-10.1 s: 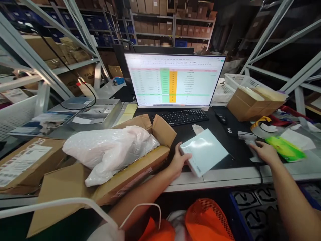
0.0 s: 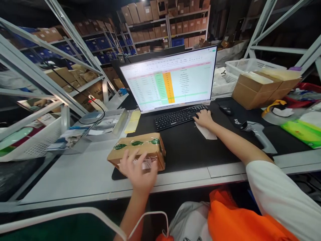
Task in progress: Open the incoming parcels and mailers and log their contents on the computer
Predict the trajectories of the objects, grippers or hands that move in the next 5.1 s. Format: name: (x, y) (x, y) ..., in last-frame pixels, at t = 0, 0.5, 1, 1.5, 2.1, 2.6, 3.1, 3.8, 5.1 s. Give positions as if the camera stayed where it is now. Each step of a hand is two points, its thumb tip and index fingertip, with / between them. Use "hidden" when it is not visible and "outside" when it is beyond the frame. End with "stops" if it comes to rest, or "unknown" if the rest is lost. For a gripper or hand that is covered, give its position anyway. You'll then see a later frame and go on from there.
small cardboard parcel with green-printed tape: (137, 152) (133, 155) (132, 157) (130, 159) (100, 186) (117, 167) (148, 159) (148, 157) (167, 153)
slim black utility knife: (229, 138) (226, 137) (202, 148) (161, 164) (190, 132) (178, 143) (179, 161) (177, 166) (170, 151)
left hand: (153, 159)/(147, 151) (150, 162)/(151, 155) (149, 166)/(148, 163) (148, 169)/(147, 166) (59, 215)/(53, 207) (99, 198)/(78, 173) (151, 172)/(152, 163) (168, 167)/(164, 162) (169, 175)/(169, 173)
right hand: (193, 116)/(197, 115) (229, 141)/(232, 140) (198, 152)/(197, 147) (164, 168)/(159, 160) (191, 136)/(190, 134) (183, 147)/(179, 144) (184, 162)/(178, 156) (183, 164)/(176, 158) (175, 153)/(168, 147)

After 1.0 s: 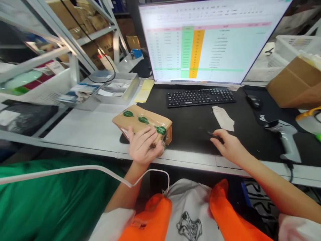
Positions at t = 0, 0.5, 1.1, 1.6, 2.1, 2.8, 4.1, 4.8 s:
small cardboard parcel with green-printed tape: (143, 127) (140, 128) (108, 146) (125, 132) (159, 133) (159, 131) (180, 132) (180, 130)
slim black utility knife: (215, 136) (170, 141) (203, 116) (191, 125) (189, 143) (186, 146) (184, 130) (181, 137)
left hand: (158, 140)/(159, 137) (157, 143)/(157, 140) (70, 161)/(64, 153) (107, 156)/(86, 128) (160, 146)/(163, 138) (178, 146)/(176, 140) (177, 154)/(179, 152) (175, 151)/(176, 150)
right hand: (212, 139)/(211, 134) (174, 145)/(169, 136) (205, 121)/(203, 119) (197, 130)/(192, 126) (196, 146)/(190, 137) (194, 147)/(187, 139) (193, 134)/(184, 126) (191, 137)/(183, 130)

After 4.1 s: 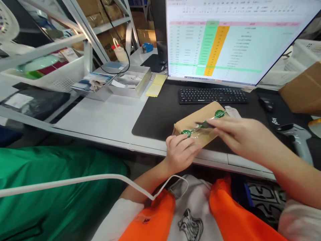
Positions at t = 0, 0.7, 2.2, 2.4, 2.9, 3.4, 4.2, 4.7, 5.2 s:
small cardboard parcel with green-printed tape: (201, 126) (200, 124) (192, 121) (189, 120) (201, 127) (193, 126) (205, 131) (204, 133) (199, 134)
slim black utility knife: (205, 125) (200, 132) hidden hidden hidden hidden hidden hidden hidden
pale blue product box: hidden hidden (207, 123) (207, 123) (207, 123) (207, 123) (207, 123) (207, 123) (215, 129)
left hand: (197, 147)/(199, 145) (194, 144)/(196, 143) (191, 98)/(194, 93) (191, 101)/(189, 86) (205, 109)/(203, 98) (193, 115)/(205, 110) (197, 121)/(201, 121) (181, 161)/(171, 150) (196, 141)/(195, 128)
right hand: (219, 127)/(208, 120) (212, 132)/(203, 125) (223, 125)/(221, 113) (208, 133)/(203, 112) (218, 135)/(224, 132) (194, 142)/(189, 124) (210, 161)/(205, 153) (224, 115)/(225, 114) (243, 119)/(224, 121)

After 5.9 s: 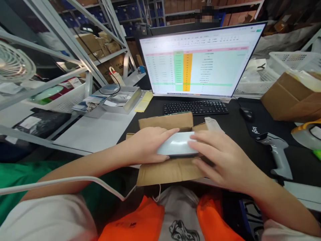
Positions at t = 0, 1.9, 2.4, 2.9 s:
grey handheld barcode scanner: (278, 153) (278, 153) (276, 150) (264, 159)
pale blue product box: (178, 144) (190, 123) (190, 136) (186, 145)
left hand: (168, 155)/(178, 131) (161, 153)/(165, 128) (175, 136)/(177, 128) (173, 137)/(182, 137)
right hand: (196, 156)/(190, 143) (202, 139)/(199, 124) (274, 160)/(283, 161) (255, 170)/(257, 166)

